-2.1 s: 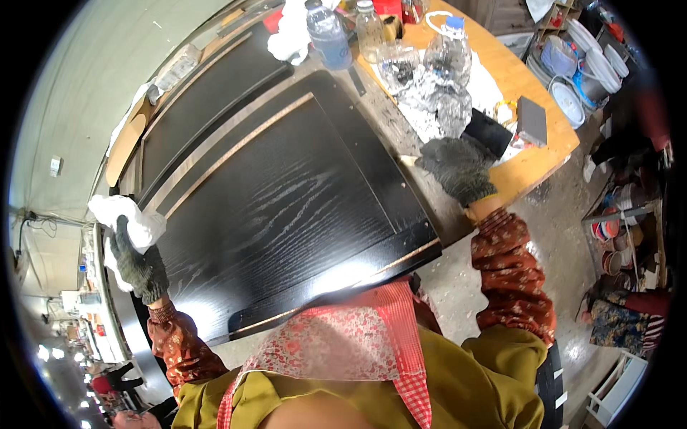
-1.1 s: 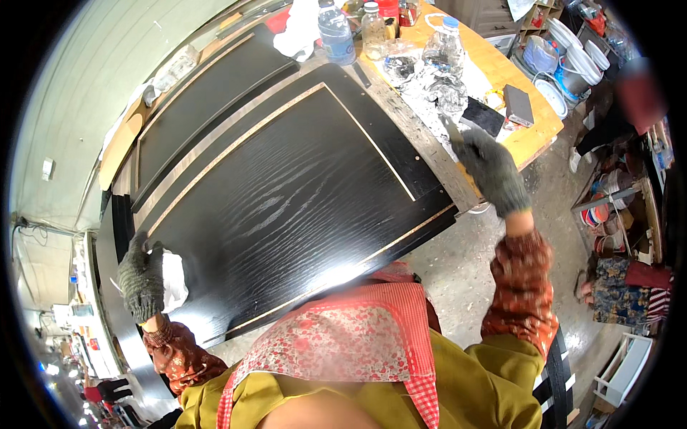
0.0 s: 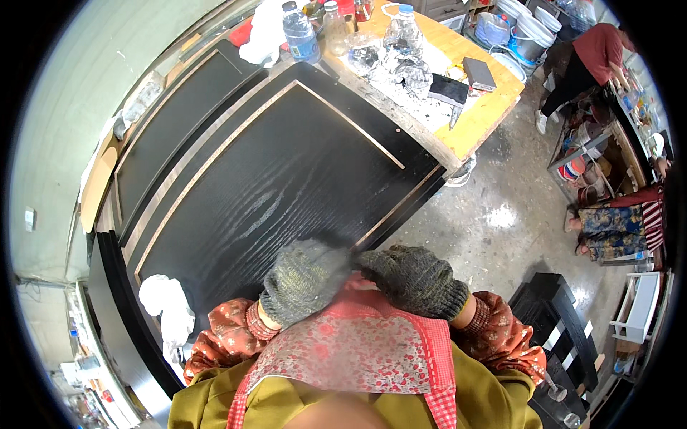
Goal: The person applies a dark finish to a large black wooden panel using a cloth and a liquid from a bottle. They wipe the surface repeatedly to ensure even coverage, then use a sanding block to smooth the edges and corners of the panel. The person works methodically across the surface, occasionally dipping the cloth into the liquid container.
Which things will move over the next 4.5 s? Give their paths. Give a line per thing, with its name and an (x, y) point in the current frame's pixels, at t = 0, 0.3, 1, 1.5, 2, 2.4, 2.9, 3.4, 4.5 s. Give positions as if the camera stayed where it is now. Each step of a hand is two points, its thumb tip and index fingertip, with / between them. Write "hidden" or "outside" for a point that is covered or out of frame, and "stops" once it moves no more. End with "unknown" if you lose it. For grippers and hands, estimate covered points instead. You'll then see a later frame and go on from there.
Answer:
small metal scraper blade: (356, 258) (367, 243) (391, 208) (406, 185) (393, 185) (393, 189) (377, 194) (380, 190) (415, 169)
left hand: (343, 275)/(347, 254) (348, 260)/(341, 226) (350, 263)/(353, 233) (348, 265)/(352, 235) (356, 266)/(353, 231) (362, 244)/(338, 221) (350, 231)/(332, 217) (348, 230)/(332, 218) (364, 226)/(347, 208)
right hand: (368, 287)/(363, 263) (400, 236)/(394, 218) (399, 218)/(400, 199) (420, 203)/(409, 187) (409, 190)/(397, 177) (412, 188)/(394, 181) (404, 189)/(388, 187) (407, 186)/(392, 183) (432, 175)/(414, 165)

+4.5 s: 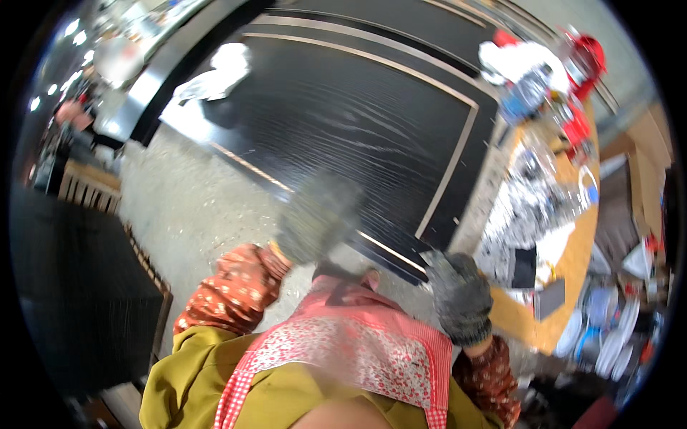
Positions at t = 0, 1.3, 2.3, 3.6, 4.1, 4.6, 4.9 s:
small metal scraper blade: (427, 257) (262, 153) (262, 151) (246, 134) (240, 135) (286, 146) (278, 160)
left hand: (354, 222)/(365, 200) (226, 152)/(215, 130) (223, 155)/(216, 134) (235, 171)/(230, 143) (233, 176)/(232, 148) (241, 187)/(250, 165) (206, 143)/(206, 122)
right hand: (427, 277)/(430, 255) (274, 161)/(269, 151) (266, 157)/(266, 151) (248, 138)/(248, 129) (246, 141)/(241, 132) (289, 156)/(283, 141) (290, 174)/(278, 158)

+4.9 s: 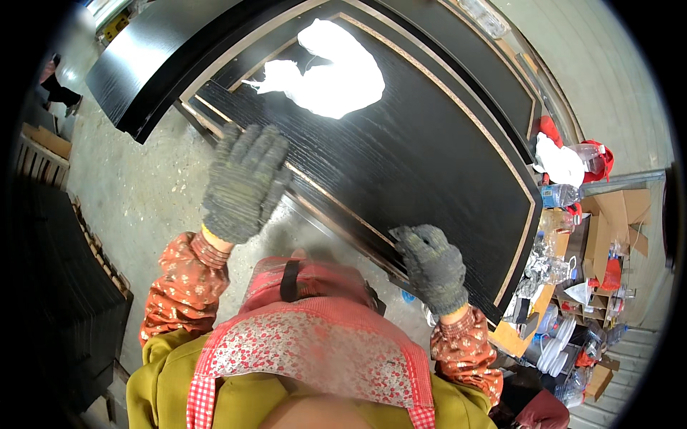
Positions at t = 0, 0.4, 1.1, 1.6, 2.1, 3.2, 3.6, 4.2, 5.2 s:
white wiping cloth: (331, 73) (331, 73) (331, 73) (335, 58) (289, 36) (282, 33) (281, 33) (238, 22) (216, 36)
small metal scraper blade: (396, 233) (395, 241) (451, 262) hidden hidden (316, 178) (307, 172) hidden (233, 95)
left hand: (282, 179)/(286, 144) (302, 197)/(306, 162) (366, 282)/(387, 259) (333, 92)/(354, 64) (282, 47)/(296, 23) (267, 50)/(286, 28) (262, 48)/(282, 28) (238, 19)/(237, 11) (210, 23)/(221, 14)
right hand: (411, 253)/(404, 236) (408, 256)/(398, 238) (454, 273)/(458, 262) (374, 232)/(385, 215) (288, 198)/(304, 179) (330, 198)/(325, 175) (327, 193)/(317, 176) (243, 123)/(243, 115) (236, 98)/(246, 87)

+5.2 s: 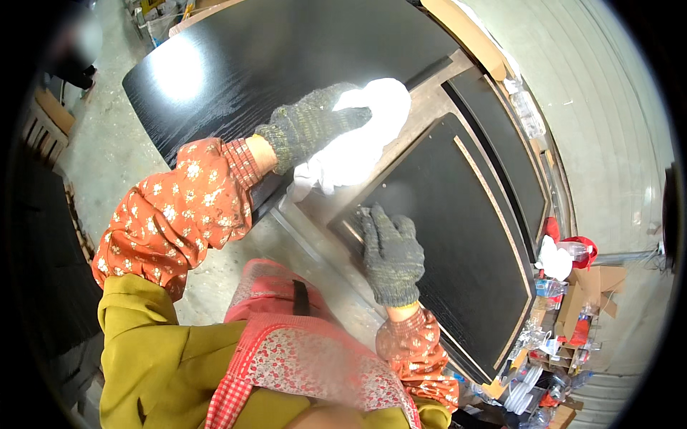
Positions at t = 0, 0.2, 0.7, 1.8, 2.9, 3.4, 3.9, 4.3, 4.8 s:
white wiping cloth: (360, 134) (364, 131) (372, 131) (376, 139) (365, 156) (412, 203) (438, 326) (423, 314) (455, 339)
small metal scraper blade: (362, 212) (378, 200) (382, 197) (411, 185) hidden hidden (455, 343) (461, 351) (467, 360)
left hand: (361, 117)/(364, 99) (372, 122)/(364, 101) (369, 130)/(362, 106) (359, 154)/(360, 137) (342, 157)/(345, 137) (363, 217)/(399, 206) (396, 339)/(431, 329) (394, 308)/(420, 294) (417, 345)/(444, 330)
right hand: (369, 221)/(376, 208) (378, 218)/(384, 206) (381, 210)/(389, 203) (416, 185)/(421, 183) (407, 179)/(408, 179) (393, 333)/(419, 312) (442, 351)/(453, 342) (439, 349)/(447, 339) (459, 369)/(468, 361)

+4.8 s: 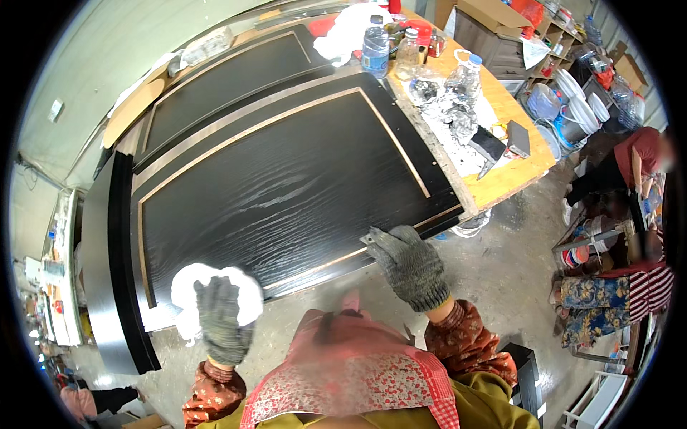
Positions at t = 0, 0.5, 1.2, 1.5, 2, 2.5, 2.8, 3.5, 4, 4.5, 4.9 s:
white wiping cloth: (217, 298) (331, 235) (306, 206) (255, 229) (222, 244) (236, 191) (262, 199) stops
small metal scraper blade: (367, 238) (432, 210) (483, 173) hidden hidden hidden hidden hidden hidden hidden hidden
small clear bottle with white cap: (407, 55) (407, 55) (407, 55) (407, 55) (407, 55) (407, 55) (407, 55) (407, 55) (405, 61) (421, 47) (433, 114)
left hand: (256, 315)/(241, 286) (370, 259)/(385, 238) (307, 168)/(313, 166) (243, 219)/(233, 204) (204, 233)/(203, 218) (274, 170)/(241, 146) (393, 202)/(378, 135) (366, 183)/(349, 128) (311, 218)/(272, 175) (468, 260)/(464, 161) (491, 261)/(484, 161)
right hand: (376, 255)/(367, 238) (441, 222)/(441, 211) (510, 177)/(496, 158) (477, 177)/(461, 161) (448, 181)/(433, 168) (436, 161)/(435, 155) (437, 165)/(437, 155) (407, 67)/(419, 51) (396, 35)/(404, 25) (422, 14)/outside (430, 84)/(435, 57)

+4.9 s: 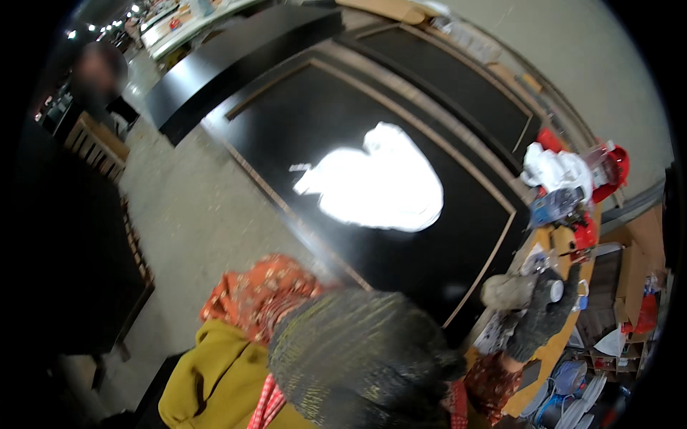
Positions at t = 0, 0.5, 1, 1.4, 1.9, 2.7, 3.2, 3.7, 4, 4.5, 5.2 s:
white wiping cloth: (376, 184) (376, 184) (379, 154) (295, 217) (202, 212) (240, 147) (308, 206) (353, 250) (270, 186) (292, 209) (424, 317)
small clear bottle with white cap: (520, 292) (519, 288) (500, 253) (393, 241) (234, 202) (399, 237) (454, 300) (498, 362) (497, 379) (493, 387) (486, 400)
left hand: (413, 419)/(494, 379) (419, 236)/(444, 182) (370, 135)/(362, 136) (291, 206)/(307, 176) (194, 207)/(202, 214) (254, 169)/(254, 140) (314, 237)/(322, 203) (365, 286)/(373, 242) (311, 207)/(297, 178) (320, 238)/(314, 204) (417, 349)/(446, 331)
right hand: (544, 277)/(569, 266) (505, 279)/(538, 274) (475, 272)/(522, 227) (392, 276)/(401, 209) (224, 212)/(219, 183) (364, 227)/(415, 216) (425, 290)/(464, 291) (486, 359)/(512, 356) (481, 375)/(508, 373) (483, 383)/(508, 384) (478, 394)/(501, 398)

